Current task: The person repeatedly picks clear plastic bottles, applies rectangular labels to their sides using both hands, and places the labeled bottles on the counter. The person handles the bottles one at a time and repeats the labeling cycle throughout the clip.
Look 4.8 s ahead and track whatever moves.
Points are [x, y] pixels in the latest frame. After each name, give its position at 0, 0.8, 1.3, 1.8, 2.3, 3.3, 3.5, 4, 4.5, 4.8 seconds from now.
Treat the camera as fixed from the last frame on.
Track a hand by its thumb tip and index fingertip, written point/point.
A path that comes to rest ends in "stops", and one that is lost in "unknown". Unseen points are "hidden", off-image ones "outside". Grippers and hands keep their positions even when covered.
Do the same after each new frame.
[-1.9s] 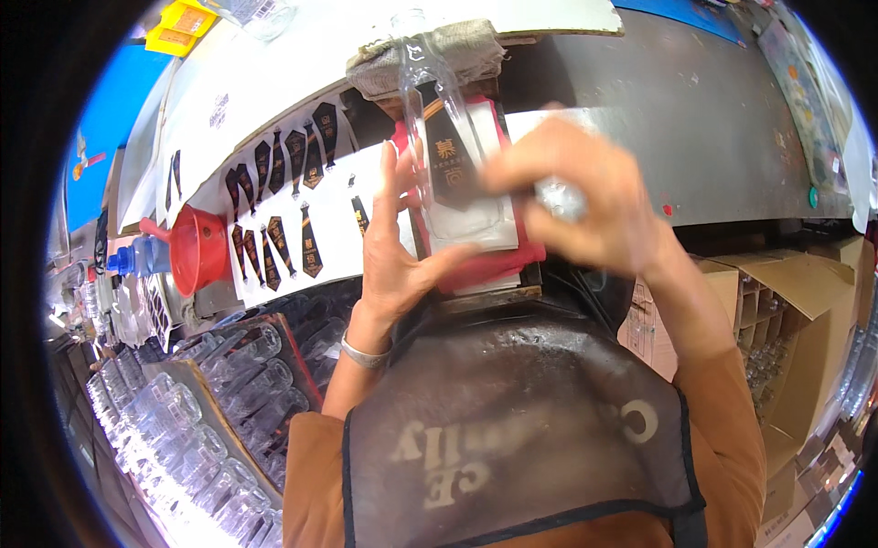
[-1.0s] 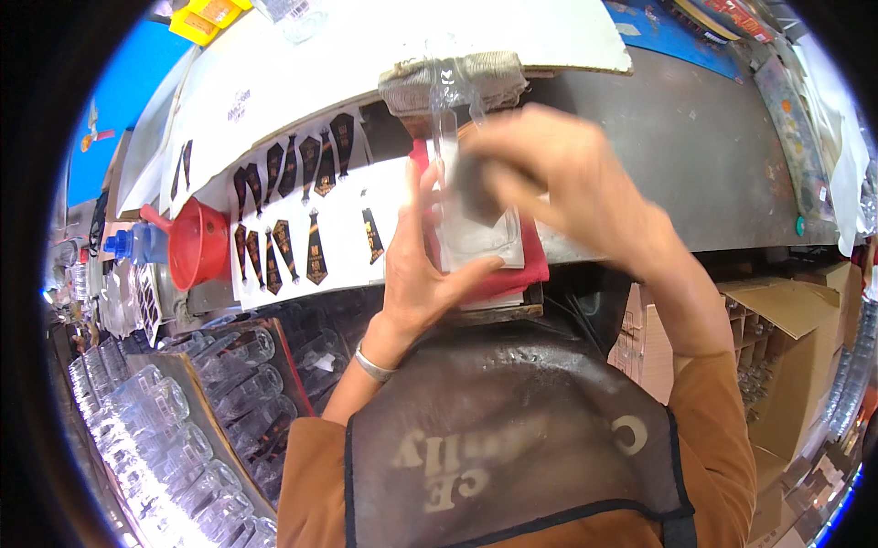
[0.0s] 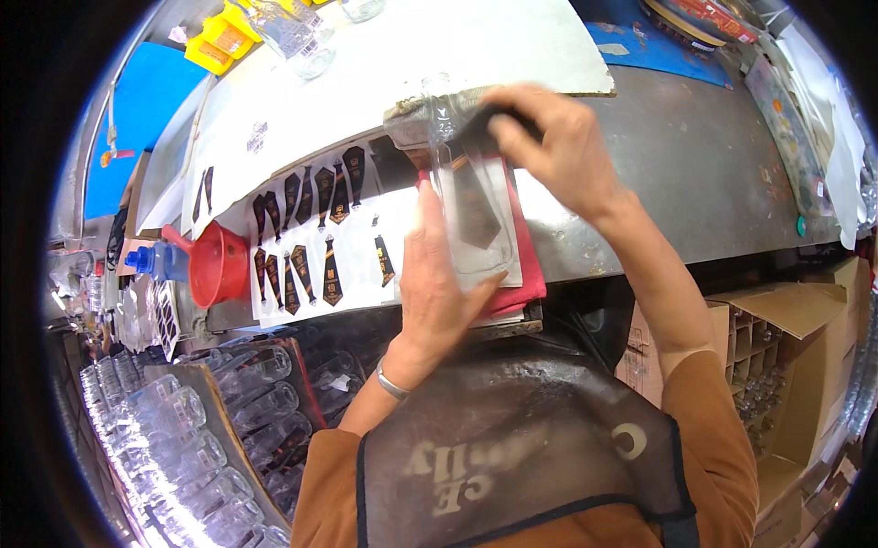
clear bottle with tie label: [466, 195] [450, 184] [439, 202] stops
black rubber squeegee: [488, 126] [537, 241] [542, 229] [326, 135] [302, 117] [333, 132] [349, 131] [430, 154] [461, 216] [469, 265]
white paper sheet: [222, 162] [222, 162] [215, 164] [218, 150] [221, 160] [223, 165] [227, 171] [233, 159] [207, 201] [207, 201]
black tie-shaped decal: [209, 188] [209, 188] [209, 188] [209, 188] [209, 188] [209, 188] [232, 181] [235, 183] [308, 204] [364, 271]
black tie-shaped decal: [198, 201] [198, 201] [198, 201] [198, 201] [198, 201] [198, 201] [228, 187] [227, 192] [299, 208] [350, 274]
left hand: [495, 274]/[427, 187] [476, 269]/[429, 199] [271, 175]/[266, 171] [217, 156]/[219, 157] [209, 183]/[198, 185] [227, 213]/[224, 205] [224, 208]/[222, 203] [225, 212]/[224, 206] [280, 216]/[281, 201] [348, 268]/[346, 256]
right hand: [500, 149]/[486, 127] [521, 244]/[524, 211] [506, 173]/[500, 139] [257, 121]/[289, 123] [264, 107]/[277, 120] [269, 122]/[301, 122] [276, 125]/[307, 119] [343, 123]/[362, 125] [364, 166]/[379, 166] [386, 222]/[388, 210]

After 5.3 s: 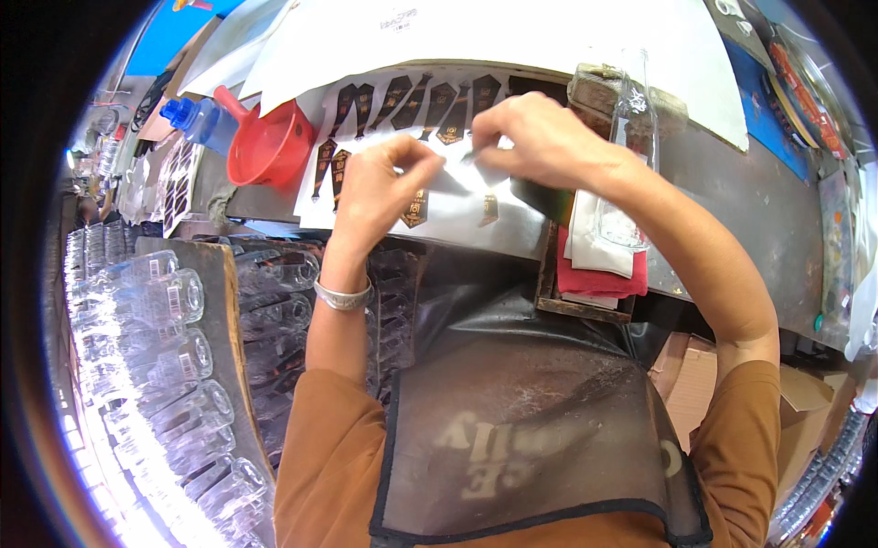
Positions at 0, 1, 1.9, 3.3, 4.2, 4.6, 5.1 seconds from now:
black rubber squeegee: [545, 199] [549, 173] hidden [630, 241] [657, 221] [680, 235] [748, 59]
white paper sheet: [332, 44] [332, 44] [332, 44] [345, 8] [330, 9] [232, 5] outside
black tie-shaped decal: [466, 167] [481, 110] [457, 165] [454, 184] stops
black tie-shaped decal: [446, 164] [452, 202] [427, 191] stops
left hand: [436, 162]/[431, 163] [457, 214]/[451, 176] [437, 207]/[435, 167] [360, 42]/[363, 43] [354, 17]/[333, 9] [209, 13]/[203, 14] [576, 46]/outside
right hand: [487, 150]/[485, 143] [488, 101]/[485, 114] [482, 243]/[460, 200] [566, 202]/[550, 149] [603, 183]/[586, 120] [621, 186]/[598, 120] outside

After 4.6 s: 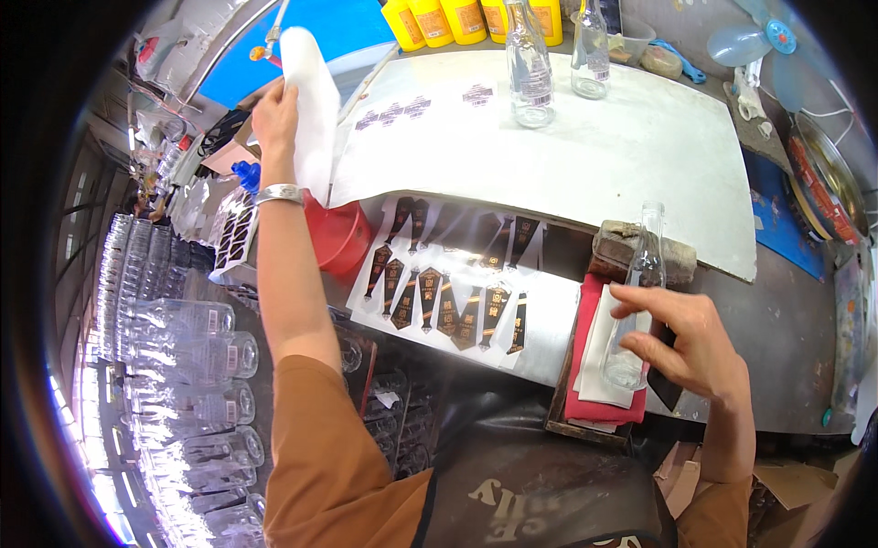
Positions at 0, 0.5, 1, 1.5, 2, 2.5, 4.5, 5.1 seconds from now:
black rubber squeegee: [665, 384] [755, 207] [802, 267] [823, 303] [803, 318] [789, 341] [866, 393] hidden
white paper sheet: [313, 110] [695, 132] [814, 226] [864, 298] [864, 298] [864, 298] hidden hidden
clear barcode label: [477, 95] [477, 95] [477, 95] [477, 95] [477, 95] [484, 97] hidden [455, 182]
left hand: [288, 88]/[283, 85] [601, 222]/[599, 171] [361, 178]/[377, 183] [341, 181]/[352, 189] [307, 210]/[312, 218] [476, 133]/[469, 115] [405, 197]/[407, 153] [423, 210]/[425, 182]
right hand: [624, 341]/[612, 285] [752, 119]/[737, 128] unknown

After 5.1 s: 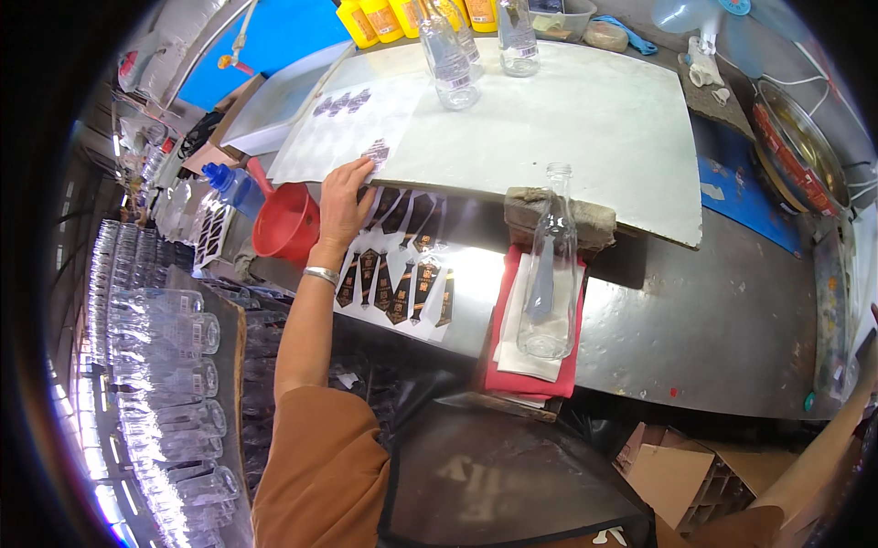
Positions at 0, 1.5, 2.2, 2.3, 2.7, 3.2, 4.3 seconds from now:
clear bottle with tie label: [551, 271] [566, 262] [560, 276] [560, 277] [561, 278] [560, 280] [566, 253]
black rubber squeegee: hidden hidden [593, 358] [591, 359] [588, 360] [604, 302] [511, 319]
clear barcode label: [375, 153] [556, 298] [557, 291] [557, 291] [557, 292] [560, 295] hidden
left hand: [376, 185]/[376, 160] [545, 333]/[549, 313] [534, 293]/[551, 250] [542, 296]/[559, 253] [550, 304]/[565, 258] [546, 302]/[560, 257] [544, 349]/[506, 249]
right hand: outside [551, 348]/[587, 293] [579, 292]/[584, 269] [572, 295]/[585, 268] [565, 299]/[588, 268] [615, 295]/[612, 268] [548, 305]/[540, 290]

